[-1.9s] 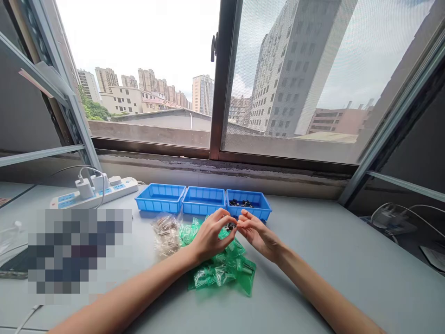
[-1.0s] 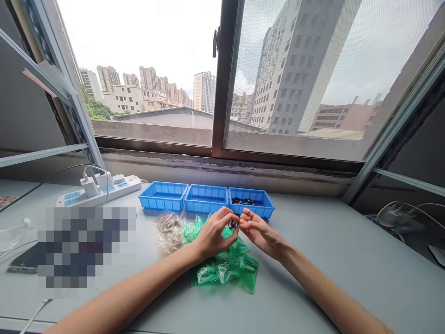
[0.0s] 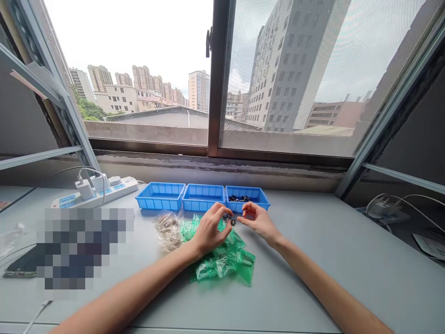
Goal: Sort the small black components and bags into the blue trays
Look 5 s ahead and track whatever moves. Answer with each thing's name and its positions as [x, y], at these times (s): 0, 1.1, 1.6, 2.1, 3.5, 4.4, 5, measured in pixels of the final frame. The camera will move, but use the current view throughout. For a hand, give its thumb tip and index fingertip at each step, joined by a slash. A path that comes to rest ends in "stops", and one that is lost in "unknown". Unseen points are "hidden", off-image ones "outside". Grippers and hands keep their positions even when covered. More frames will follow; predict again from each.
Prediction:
right hand: [234, 220]/[243, 212] [237, 220]/[244, 209] [239, 218]/[244, 205] [241, 216]/[246, 207] [233, 222]/[235, 223] [233, 215]/[233, 217] [232, 216]/[228, 214]

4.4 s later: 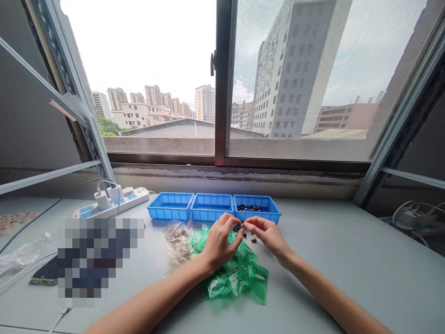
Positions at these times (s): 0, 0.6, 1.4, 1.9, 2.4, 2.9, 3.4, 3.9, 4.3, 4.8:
small black component: [254, 240] [254, 240] [254, 240] [254, 240] [245, 234] [243, 227] [242, 227] [242, 225] [251, 214] [260, 211]
left hand: [241, 229]/[242, 228] [239, 227]/[241, 226] [245, 234]/[240, 239] [242, 231]/[243, 234] [244, 239]/[242, 238] [243, 231]/[241, 228] [241, 229]/[241, 228] [240, 227]/[240, 226] [243, 229]/[242, 228] [246, 237]/[242, 237]
right hand: [243, 224]/[243, 227] [242, 225]/[238, 223] [263, 207]/[263, 208] [252, 227]/[251, 229] [247, 233]/[244, 230] [242, 225]/[239, 223] [241, 229]/[239, 222] [242, 227]/[239, 223] [250, 217]/[247, 216] [257, 210]/[258, 212]

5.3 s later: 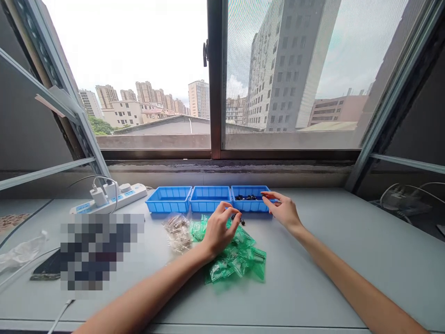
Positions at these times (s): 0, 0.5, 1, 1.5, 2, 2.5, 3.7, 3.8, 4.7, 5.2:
small black component: [243, 223] [245, 221] [241, 221] [241, 221] [240, 214] [240, 214] [241, 214] [241, 214] [248, 202] [255, 199]
left hand: [238, 214]/[240, 216] [242, 221]/[244, 222] [242, 222]/[243, 223] [241, 222]/[244, 223] [244, 221]/[241, 224] [241, 217]/[239, 217] [238, 215]/[241, 217] [239, 216]/[242, 218] [239, 218]/[239, 221] [241, 224]/[238, 223]
right hand: [259, 197]/[259, 194] [244, 222]/[246, 225] [242, 224]/[240, 226] [244, 225]/[240, 225] [240, 215]/[238, 215] [240, 214]/[237, 209] [238, 219]/[236, 209] [238, 220]/[235, 210] [248, 204]/[244, 204] [254, 200]/[253, 199]

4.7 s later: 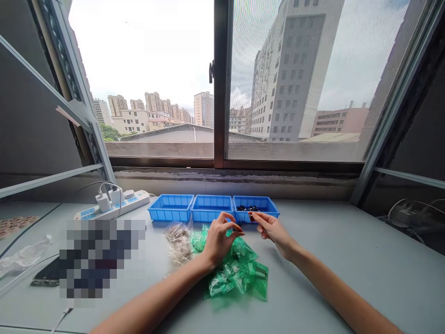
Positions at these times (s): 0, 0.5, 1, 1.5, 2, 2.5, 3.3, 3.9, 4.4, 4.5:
left hand: [241, 230]/[241, 232] [243, 235]/[240, 234] [242, 229]/[241, 232] [236, 219]/[237, 225] [228, 215]/[231, 218] [229, 216]/[234, 219] [241, 227]/[240, 225] stops
right hand: [250, 215]/[246, 215] [256, 211]/[255, 210] [259, 210]/[259, 209] [249, 225]/[243, 217] [242, 237]/[236, 238] [247, 235]/[241, 232] [244, 225]/[242, 216] [242, 228]/[241, 219] [240, 230]/[238, 222] [240, 229]/[238, 222]

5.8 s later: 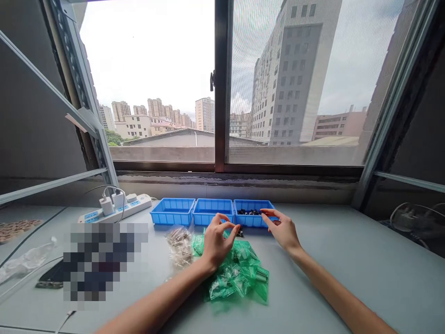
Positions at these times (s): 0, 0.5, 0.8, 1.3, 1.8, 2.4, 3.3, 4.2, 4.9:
small black component: [241, 234] [241, 234] [241, 234] [241, 234] [241, 234] [249, 235] [244, 229] [248, 227] hidden
left hand: [237, 225]/[237, 230] [236, 228]/[237, 230] [238, 233]/[240, 235] [237, 236]/[238, 244] [237, 238]/[239, 243] [237, 238]/[240, 238] [243, 232]/[243, 229] [243, 232]/[243, 228] [240, 234]/[239, 234]
right hand: [261, 213]/[259, 212] [266, 211]/[263, 211] [265, 212]/[262, 208] [248, 236]/[236, 231] [250, 235]/[241, 235] [253, 238]/[246, 235] [244, 229]/[242, 220] [246, 223]/[241, 222] [260, 212]/[258, 207]

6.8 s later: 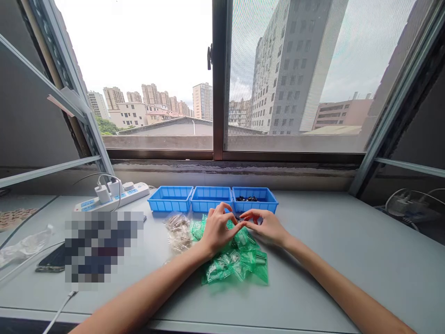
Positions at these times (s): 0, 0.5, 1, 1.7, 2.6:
small black component: [241, 219] [242, 214] [241, 216] [256, 200] hidden
left hand: [243, 222]/[237, 225] [241, 220]/[241, 215] [239, 217]/[240, 216] [240, 222]/[241, 224] [235, 223]/[236, 223]
right hand: [241, 222]/[239, 219] [242, 215]/[238, 209] [242, 217]/[237, 211] [255, 199]/[252, 200] [260, 203]/[256, 195]

